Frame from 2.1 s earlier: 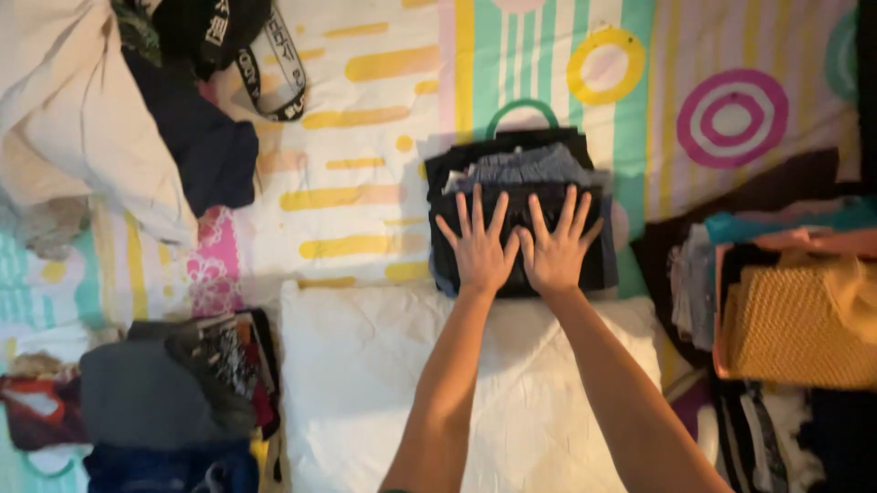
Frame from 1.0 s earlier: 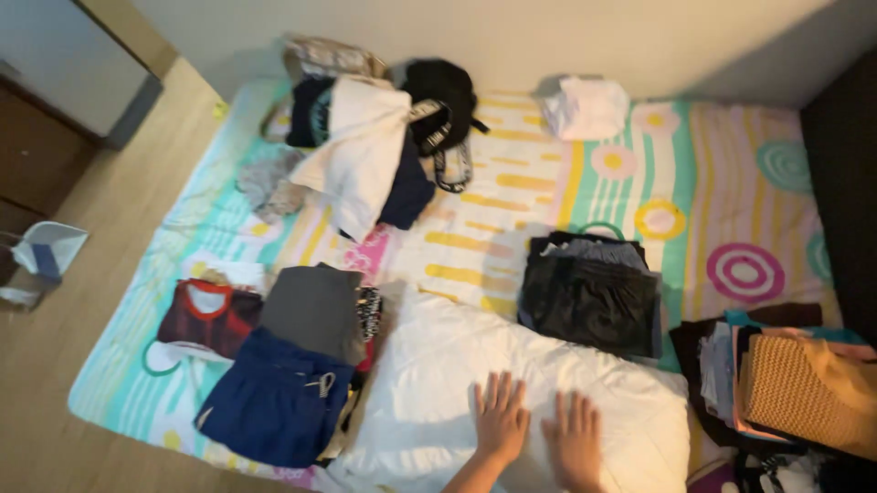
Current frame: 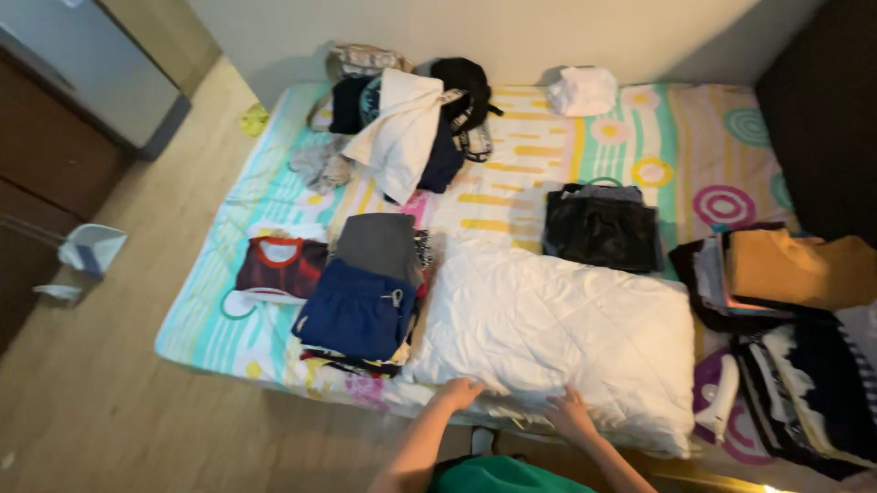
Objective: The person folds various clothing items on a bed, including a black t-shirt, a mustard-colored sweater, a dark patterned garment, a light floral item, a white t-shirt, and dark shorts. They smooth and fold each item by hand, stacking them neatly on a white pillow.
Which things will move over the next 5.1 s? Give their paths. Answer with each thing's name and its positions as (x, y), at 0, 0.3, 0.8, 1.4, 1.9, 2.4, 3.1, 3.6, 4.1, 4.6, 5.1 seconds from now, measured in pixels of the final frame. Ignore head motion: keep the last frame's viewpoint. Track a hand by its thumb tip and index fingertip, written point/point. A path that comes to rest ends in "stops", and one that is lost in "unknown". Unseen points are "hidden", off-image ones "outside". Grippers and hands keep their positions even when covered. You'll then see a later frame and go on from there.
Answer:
light floral shorts: (321, 164) (321, 164) (321, 164) (321, 164) (271, 159) (237, 187) (385, 252) (396, 238) (375, 209) (400, 219) (409, 199)
left hand: (483, 384)/(473, 381) (458, 339)/(456, 345) (299, 235)/(305, 237) (304, 199)/(298, 196) (304, 200)/(299, 189) (245, 184)/(237, 179) (310, 186)/(336, 157) (397, 271)/(401, 247) (283, 138)/(330, 146) (322, 159)/(358, 173) (324, 175)/(340, 184)
right hand: (545, 409)/(547, 389) (486, 368)/(486, 357) (344, 252)/(345, 249) (315, 228)/(326, 216) (316, 228)/(333, 211) (281, 240)/(288, 211) (457, 270)/(450, 271) (422, 238)/(415, 231) (496, 210)/(477, 203) (495, 223)/(485, 211) (489, 239)/(490, 223)

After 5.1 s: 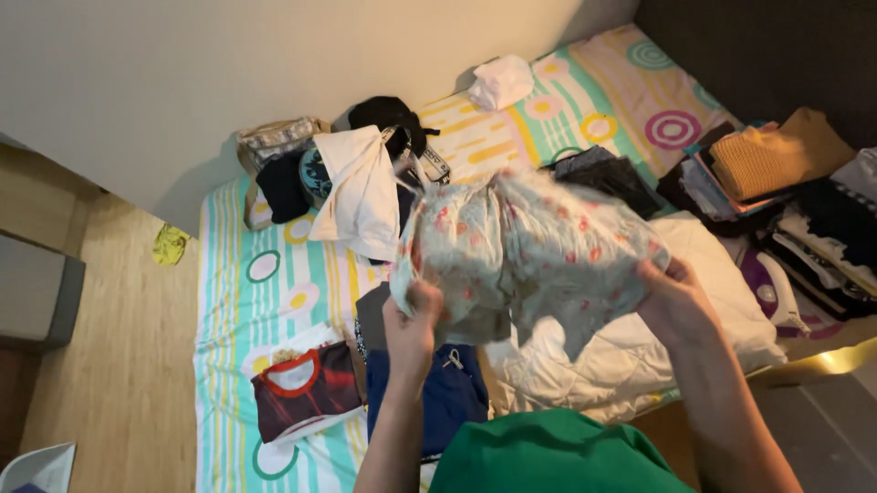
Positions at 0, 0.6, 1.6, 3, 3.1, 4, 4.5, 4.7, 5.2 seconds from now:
light floral shorts: (528, 260) (529, 278) (537, 307) (529, 372) (528, 369) (535, 302) (540, 336) (539, 331) (522, 355)
left hand: (417, 280)/(434, 281) (447, 253)/(467, 247) (495, 277)/(455, 243) (497, 359)/(508, 350) (496, 346)/(510, 337) (496, 294)/(479, 299) (497, 312)/(500, 331) (501, 298)/(493, 318) (502, 397)/(493, 401)
right hand: (640, 261)/(624, 245) (599, 229)/(586, 243) (553, 294)/(548, 283) (584, 339)/(566, 333) (579, 334)/(568, 322) (583, 286)/(579, 279) (586, 298)/(590, 288) (580, 292)/(572, 281) (569, 410)/(563, 400)

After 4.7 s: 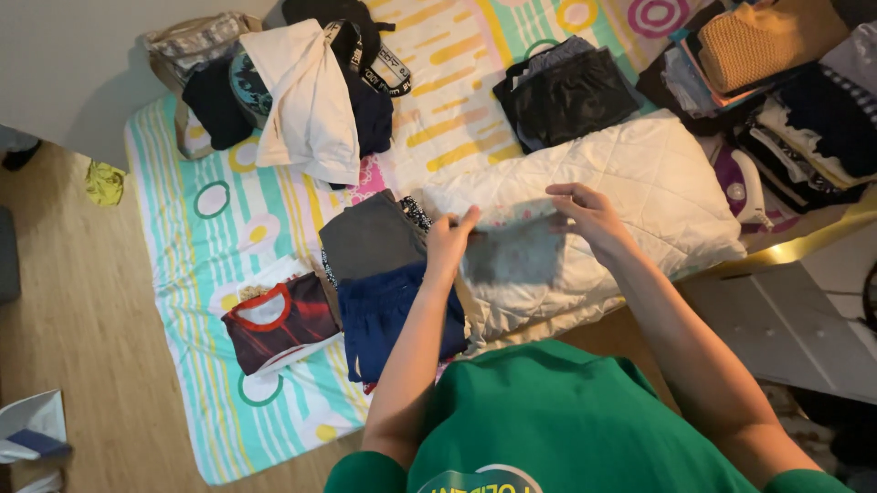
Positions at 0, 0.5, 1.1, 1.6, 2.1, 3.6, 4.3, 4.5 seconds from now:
light floral shorts: (515, 244) (497, 266) (492, 268) (495, 261) (423, 301) (243, 340) (253, 335) (253, 335)
white shorts: (304, 100) (304, 100) (304, 100) (304, 100) (304, 100) (304, 100) (240, 108) (226, 104)
dark navy garment: (373, 118) (373, 118) (373, 118) (373, 118) (373, 118) (373, 118) (373, 118) (395, 140)
left hand: (476, 210)/(467, 231) (477, 306)/(468, 309) (460, 278)/(440, 277) (474, 259)/(447, 254) (403, 292)/(391, 291) (264, 316)/(246, 309) (306, 200)/(297, 193) (290, 203)/(280, 197)
right hand: (558, 200)/(550, 189) (540, 314)/(535, 305) (534, 272)/(527, 276) (518, 281)/(534, 261) (478, 282)/(474, 277) (286, 355)/(281, 323) (356, 185)/(365, 184) (351, 179)/(354, 184)

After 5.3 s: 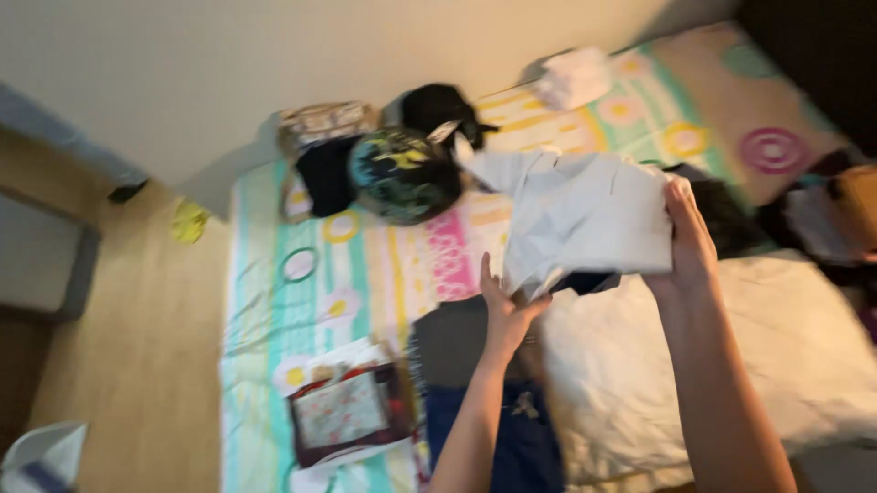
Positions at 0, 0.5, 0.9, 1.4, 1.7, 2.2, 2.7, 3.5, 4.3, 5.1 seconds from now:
white shorts: (582, 219) (758, 308) (843, 332) outside outside outside outside outside outside outside
dark navy garment: (586, 281) outside stops
left hand: (546, 297)/(484, 256) (678, 358)/(681, 338) (777, 383)/(801, 360) (731, 352)/(774, 357) (798, 334)/(840, 353) outside outside outside outside (825, 310)/(801, 283)
right hand: (679, 183)/(666, 183) (858, 317)/(822, 311) outside outside outside outside outside outside outside outside

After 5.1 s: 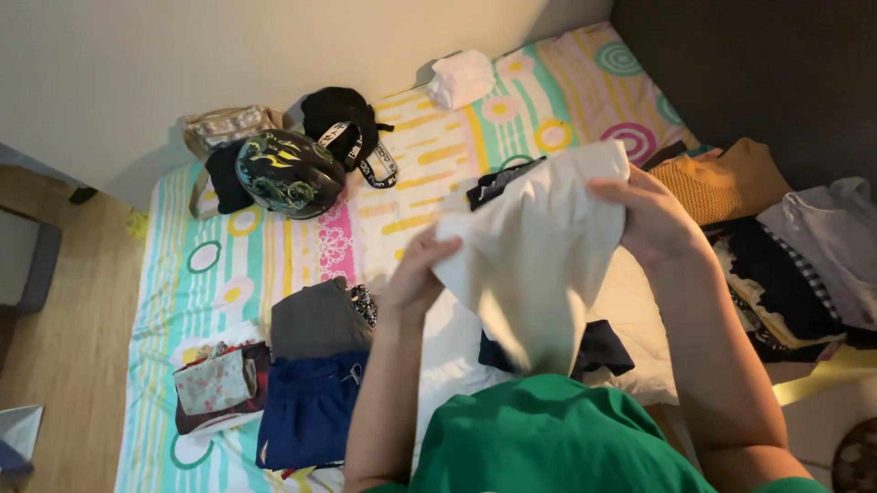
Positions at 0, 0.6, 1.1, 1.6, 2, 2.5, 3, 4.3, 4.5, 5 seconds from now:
white shorts: (537, 253) (502, 221) (512, 224) (496, 216) (490, 226) (495, 239) (502, 302) (502, 325) (509, 298) (518, 165)
left hand: (459, 249)/(475, 233) (398, 217)/(423, 202) (438, 216)/(452, 207) (428, 209)/(441, 209) (432, 225)/(425, 211) (441, 255)/(420, 224) (457, 265)/(452, 264) (488, 365)/(490, 355) (495, 334)/(489, 320) (499, 226)/(499, 230)
right hand: (613, 173)/(584, 154) (612, 182)/(574, 163) (578, 171)/(569, 149) (562, 161)/(559, 154) (557, 183)/(564, 168) (604, 182)/(628, 157) (534, 246)/(542, 239) (548, 354)/(546, 351) (559, 324)/(553, 317) (567, 206)/(570, 202)

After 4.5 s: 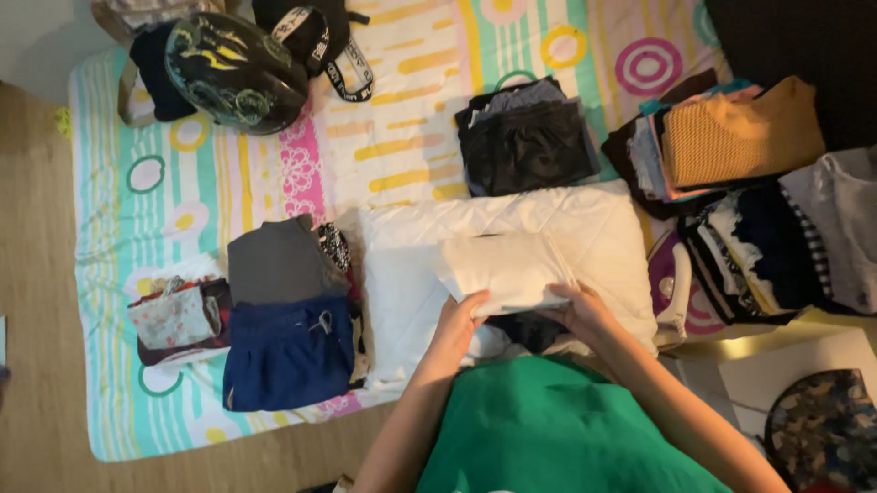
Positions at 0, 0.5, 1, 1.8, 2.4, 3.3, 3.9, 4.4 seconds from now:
white shorts: (507, 271) (531, 101) (515, 71) (514, 76) (538, 134) stops
dark navy garment: (529, 330) (529, 330) (529, 330) (529, 330) (529, 330) (546, 287) (614, 252) (607, 270)
left hand: (485, 294)/(479, 275) (497, 170)/(496, 171) (498, 137)/(469, 126) (507, 149)/(490, 131) (521, 259)/(516, 233) (485, 312)/(490, 277) (439, 268)/(438, 257) (546, 296)/(525, 215)
right hand: (554, 285)/(547, 275) (579, 151)/(582, 145) (526, 132)/(542, 100) (513, 151)/(519, 130) (541, 232)/(539, 201) (616, 227)/(597, 215) (727, 163)/(711, 153) (679, 201)/(653, 192)

